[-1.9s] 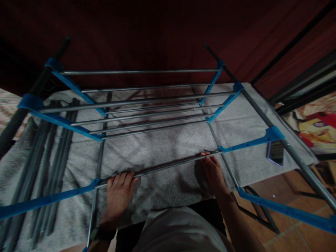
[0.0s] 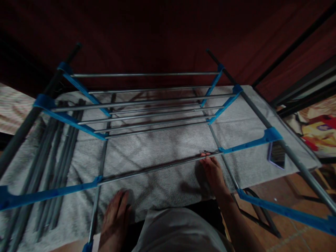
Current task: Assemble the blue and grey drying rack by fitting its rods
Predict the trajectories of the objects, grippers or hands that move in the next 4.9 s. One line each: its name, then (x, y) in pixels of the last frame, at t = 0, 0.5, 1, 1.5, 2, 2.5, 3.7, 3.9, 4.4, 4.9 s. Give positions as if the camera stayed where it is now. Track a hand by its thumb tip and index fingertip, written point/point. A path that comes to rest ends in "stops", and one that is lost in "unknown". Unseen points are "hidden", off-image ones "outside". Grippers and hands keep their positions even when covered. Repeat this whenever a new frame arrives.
left hand: (126, 209)/(125, 194) (123, 210)/(122, 195) (140, 178)/(142, 169) (144, 175)/(143, 173) (146, 173)/(142, 176) (138, 177)/(135, 175) stops
right hand: (206, 157)/(208, 156) (206, 157)/(208, 156) (199, 160)/(199, 164) (183, 166)/(182, 161) (183, 164)/(181, 162) (188, 164)/(188, 158) (189, 163)/(189, 161) stops

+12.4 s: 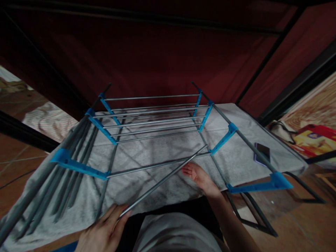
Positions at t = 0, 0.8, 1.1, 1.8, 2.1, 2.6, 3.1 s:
thin grey metal rod: (167, 178) (162, 168) (165, 163) (164, 163) (165, 160) (164, 159) (168, 156)
left hand: (124, 218)/(129, 209) (140, 179)/(142, 175) (143, 172)/(147, 167) (143, 169)/(146, 166) (144, 167)/(146, 164) (145, 165)/(145, 165) (144, 166)/(147, 162)
right hand: (187, 165)/(187, 166) (197, 154)/(198, 154) (197, 150)/(198, 151) (198, 153)/(198, 152) (197, 150)/(197, 150) (196, 147)/(197, 149) (197, 144)/(198, 146)

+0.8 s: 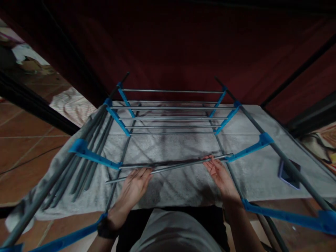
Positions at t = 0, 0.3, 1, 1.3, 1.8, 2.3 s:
thin grey metal rod: (173, 167) (176, 162) (175, 162) (176, 160) (176, 158) (181, 157)
left hand: (150, 175)/(152, 171) (154, 169)/(158, 163) (154, 166)/(157, 163) (155, 163)/(157, 160) (157, 162)/(156, 161) (156, 163)/(158, 158)
right hand: (212, 159)/(213, 159) (212, 155)/(212, 155) (212, 157)/(212, 156) (212, 154)/(212, 154) (213, 152)/(213, 154) (216, 150)/(216, 152)

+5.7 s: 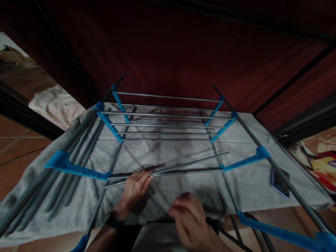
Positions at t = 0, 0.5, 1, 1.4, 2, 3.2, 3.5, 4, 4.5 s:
thin grey metal rod: (171, 168) (171, 171) (172, 172) (172, 171) (169, 172) (172, 168) (174, 164) (174, 160) (173, 158)
left hand: (150, 177)/(152, 174) (149, 178)/(152, 175) (151, 178)/(153, 173) (151, 176)/(154, 171) (150, 178)/(152, 173) (155, 173)/(156, 170) (158, 169)/(159, 166) (158, 164)/(159, 162) (154, 162)/(156, 161)
right hand: (177, 213)/(171, 212) (212, 167)/(212, 166) (210, 166)/(212, 169) (212, 166)/(214, 168) (211, 165)/(213, 168) (208, 164)/(210, 164) (209, 163)/(209, 161) (205, 159)/(206, 155) (204, 155)/(207, 154)

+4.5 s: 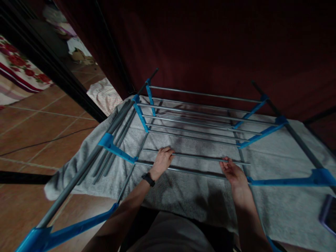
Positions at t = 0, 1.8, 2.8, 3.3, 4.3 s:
thin grey metal rod: (193, 156) (193, 157) (192, 156) (192, 153) (191, 168)
left hand: (174, 156)/(175, 155) (172, 156)/(175, 154) (173, 157)/(175, 156) (172, 156)/(176, 155) (173, 167)/(175, 163)
right hand: (227, 160)/(231, 160) (228, 161)/(228, 155) (227, 160)/(228, 158) (227, 159)/(228, 158) (234, 175)/(237, 174)

